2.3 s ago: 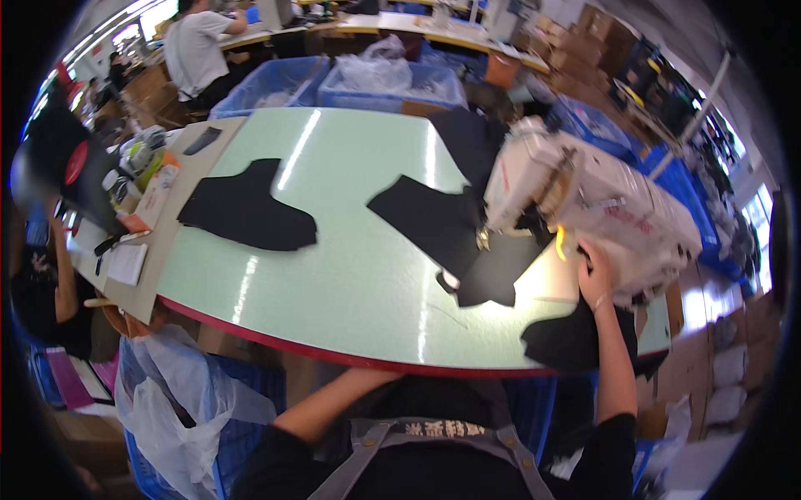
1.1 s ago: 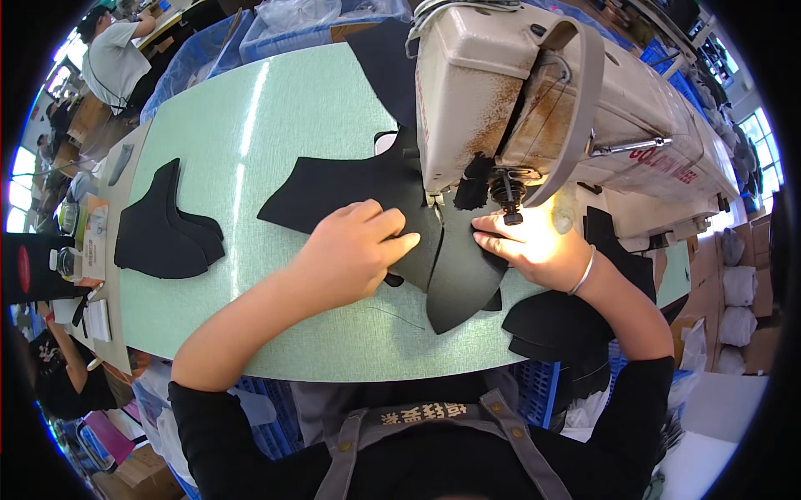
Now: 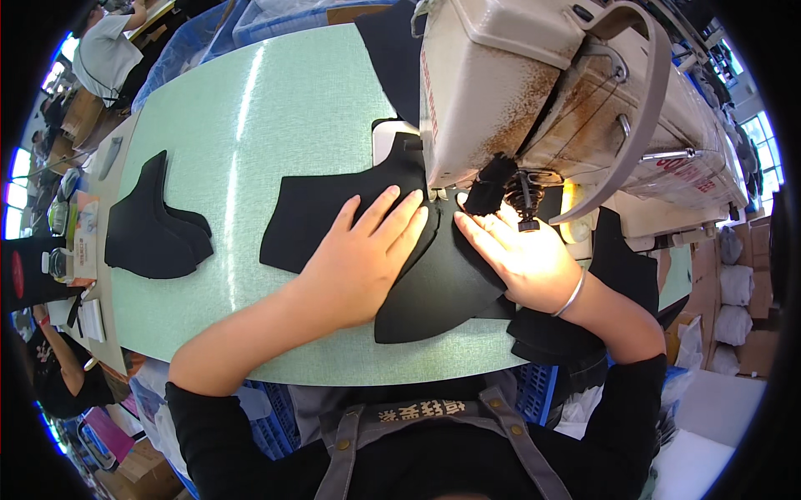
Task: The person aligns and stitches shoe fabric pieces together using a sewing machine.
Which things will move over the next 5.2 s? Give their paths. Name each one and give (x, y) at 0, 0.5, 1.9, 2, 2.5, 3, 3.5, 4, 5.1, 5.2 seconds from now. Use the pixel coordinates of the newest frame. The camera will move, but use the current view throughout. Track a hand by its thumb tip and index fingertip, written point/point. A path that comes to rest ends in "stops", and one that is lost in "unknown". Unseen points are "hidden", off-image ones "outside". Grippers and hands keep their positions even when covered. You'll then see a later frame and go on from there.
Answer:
joined black fabric shoe upper: (419, 237) (418, 236) (422, 236) (421, 227) (413, 203) (418, 202) (406, 216) (408, 229) stops
left hand: (398, 271)/(418, 215) (383, 270)/(431, 230) (387, 259)/(418, 228) (390, 260)/(424, 229) (363, 247)/(417, 220) (387, 233)/(410, 213) (381, 278)/(436, 234) (393, 297)/(439, 239) (398, 298)/(444, 239) (388, 292)/(438, 243)
right hand: (502, 274)/(462, 216) (641, 323)/(635, 315) (469, 295)/(437, 256) (487, 287)/(451, 247) (478, 299)/(449, 242) (504, 260)/(467, 242) (485, 269)/(459, 221) (462, 271)/(451, 244) (470, 282)/(447, 253) (471, 281)/(448, 254)

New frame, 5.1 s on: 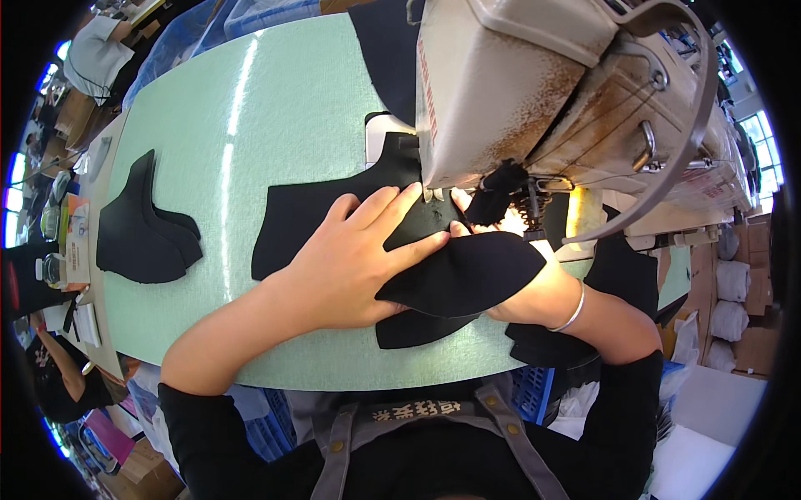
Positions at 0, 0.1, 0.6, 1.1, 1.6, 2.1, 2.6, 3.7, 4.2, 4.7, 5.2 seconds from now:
joined black fabric shoe upper: (407, 227) (403, 226) (400, 214) (400, 208) (397, 187) (393, 180) (396, 162) (389, 147) (384, 124) (384, 112) (380, 109)
left hand: (394, 300)/(440, 239) (383, 294)/(433, 243) (388, 288)/(429, 240) (355, 253)/(416, 246) (371, 258)/(417, 242) (394, 268)/(420, 231) (376, 240)/(415, 222) (395, 264)/(421, 243) (390, 236)/(412, 221) (385, 223)/(404, 212) (384, 225)/(405, 209)
right hand: (467, 282)/(444, 253) (468, 281)/(444, 254) (477, 268)/(450, 224) (514, 237)/(456, 212) (490, 246)/(447, 220) (486, 262)/(446, 220) (498, 237)/(462, 212) (479, 260)/(445, 237) (476, 232)/(451, 211) (486, 224)/(454, 200) (490, 226)/(468, 212)

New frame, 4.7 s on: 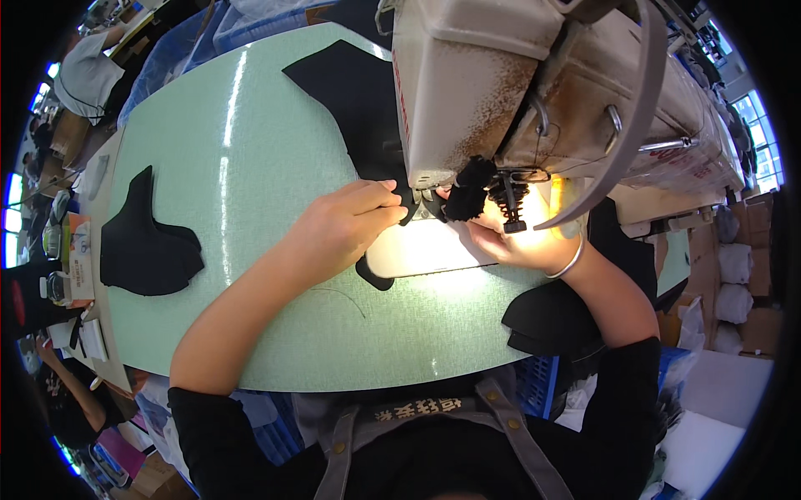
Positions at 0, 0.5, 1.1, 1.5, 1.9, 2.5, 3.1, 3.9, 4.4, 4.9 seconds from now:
joined black fabric shoe upper: (373, 115) (368, 112) (368, 111) (371, 105) (359, 97) stops
black fabric shoe panel: (141, 244) (141, 244) (141, 244) (141, 244) (141, 244) (152, 232) (116, 221) (209, 381) (343, 297) (375, 277)
black fabric shoe panel: (586, 300) (586, 300) (586, 300) (586, 300) (586, 300) (584, 288) (588, 291) (496, 294) (482, 275) (475, 259)
left hand: (380, 224)/(398, 212) (379, 226)/(399, 209) (378, 229)/(404, 203) (381, 225)/(405, 195) (264, 233)/(270, 178) (153, 283)/(139, 240) (91, 236)/(85, 209) (174, 392)/(183, 320) (352, 342)/(379, 295) (400, 287)/(406, 254)
right hand: (479, 220)/(446, 197) (484, 222)/(461, 209) (478, 227)/(448, 203) (470, 232)/(482, 223) (525, 272)/(493, 231) (594, 327)/(593, 278) (628, 305)/(617, 254) (524, 289)/(502, 253) (516, 300)/(482, 272) (485, 280)/(457, 239)

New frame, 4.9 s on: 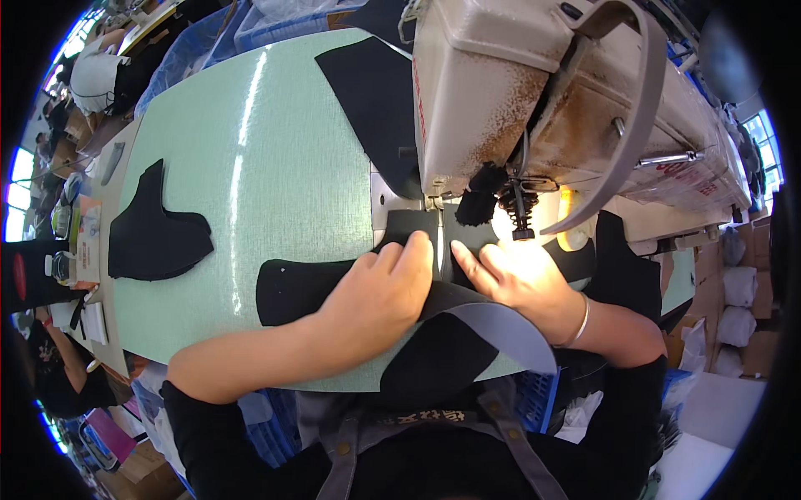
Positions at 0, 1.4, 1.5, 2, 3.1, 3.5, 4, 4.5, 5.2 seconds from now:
black fabric shoe panel: (382, 281) (383, 285) (384, 285) (382, 273) (381, 264) (376, 249) (371, 238) (368, 220) (373, 206)
black fabric shoe panel: (482, 269) (476, 273) (477, 272) (476, 268) (472, 266) (472, 255) (472, 250) stops
left hand: (406, 293)/(414, 260) (412, 293)/(430, 243) (412, 294)/(431, 243) (410, 283)/(429, 234) (410, 276)/(426, 230) (399, 289)/(426, 243) (395, 293)/(426, 237) (367, 273)/(421, 237) (369, 266)/(420, 241)
right hand: (491, 290)/(465, 248) (480, 296)/(455, 254) (480, 296)/(454, 254) (480, 279)/(450, 237) (482, 269)/(449, 237) (484, 265)/(454, 237) (487, 266)/(455, 222) (500, 259)/(476, 240) (497, 258)/(461, 241)

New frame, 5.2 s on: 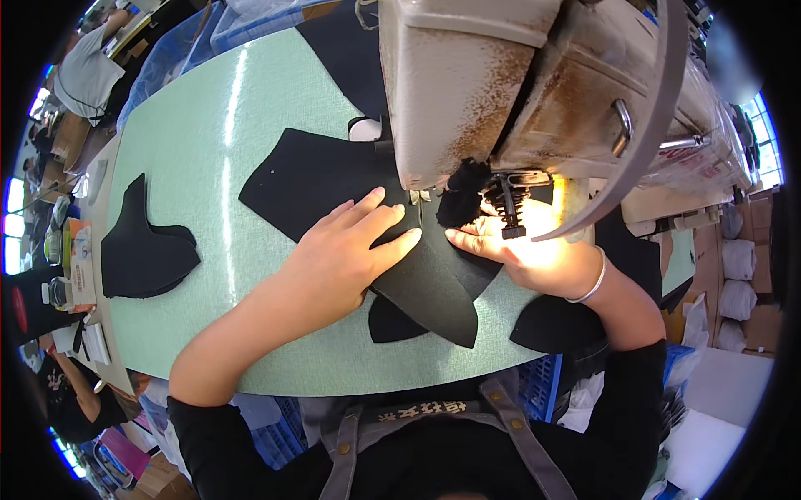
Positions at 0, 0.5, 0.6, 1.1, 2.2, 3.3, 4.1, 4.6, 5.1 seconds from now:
black fabric shoe panel: (357, 206) (348, 200) (352, 196) (347, 183) (358, 162) (358, 141) (356, 119) (352, 110) (354, 104)
black fabric shoe panel: (469, 244) (462, 239) (465, 238) (461, 234) (453, 239) (440, 214) (439, 197) hidden hidden
left hand: (358, 267)/(408, 238) (379, 270)/(411, 235) (377, 265)/(412, 232) (381, 265)/(410, 227) (377, 257)/(406, 235) (388, 249)/(403, 232) (380, 227)/(399, 212) (379, 229)/(400, 210) (381, 225)/(400, 198)
right hand: (491, 250)/(451, 235) (487, 249)/(458, 221) (480, 256)/(450, 230) (492, 243)/(447, 215) (481, 243)/(447, 227) (477, 234)/(444, 215) (490, 223)/(444, 206) (476, 224)/(449, 206) (472, 223)/(441, 197)

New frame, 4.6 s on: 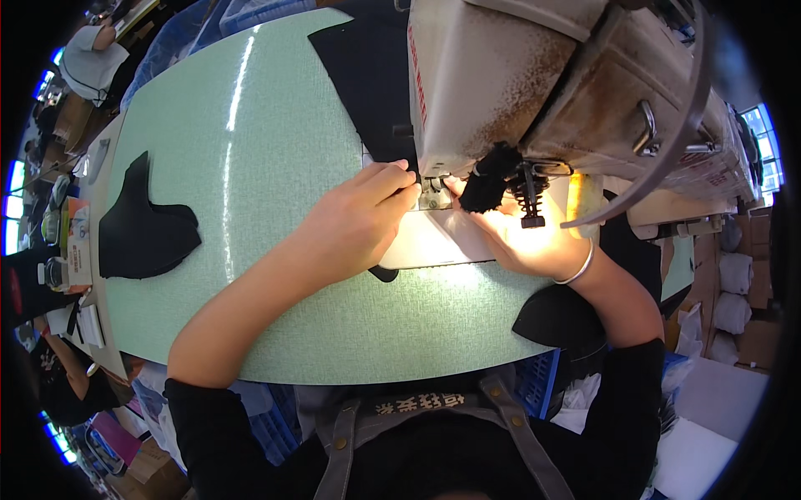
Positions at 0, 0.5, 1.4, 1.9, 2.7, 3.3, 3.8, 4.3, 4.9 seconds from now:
black fabric shoe panel: (141, 229) (141, 229) (149, 216) (325, 266) (350, 272) (384, 275) (383, 272) (380, 267) (373, 247)
black fabric shoe panel: (591, 300) (591, 300) (597, 290) (513, 274) (486, 260) (481, 263) (477, 264) (476, 261) (473, 245)
left hand: (387, 215)/(410, 197) (389, 211)/(411, 185) (134, 241)/(129, 206) (294, 317)/(341, 252) (333, 317)/(371, 248) (411, 328)/(423, 238) (410, 322)/(422, 232) (413, 306)/(430, 227) (412, 281)/(428, 206)
right hand: (484, 215)/(458, 196) (480, 215)/(451, 186) (612, 317)/(611, 270) (532, 310)/(497, 268) (485, 289)/(462, 253) (485, 282)/(453, 236) (480, 279)/(452, 234) (478, 278)/(449, 229) (491, 277)/(448, 213)

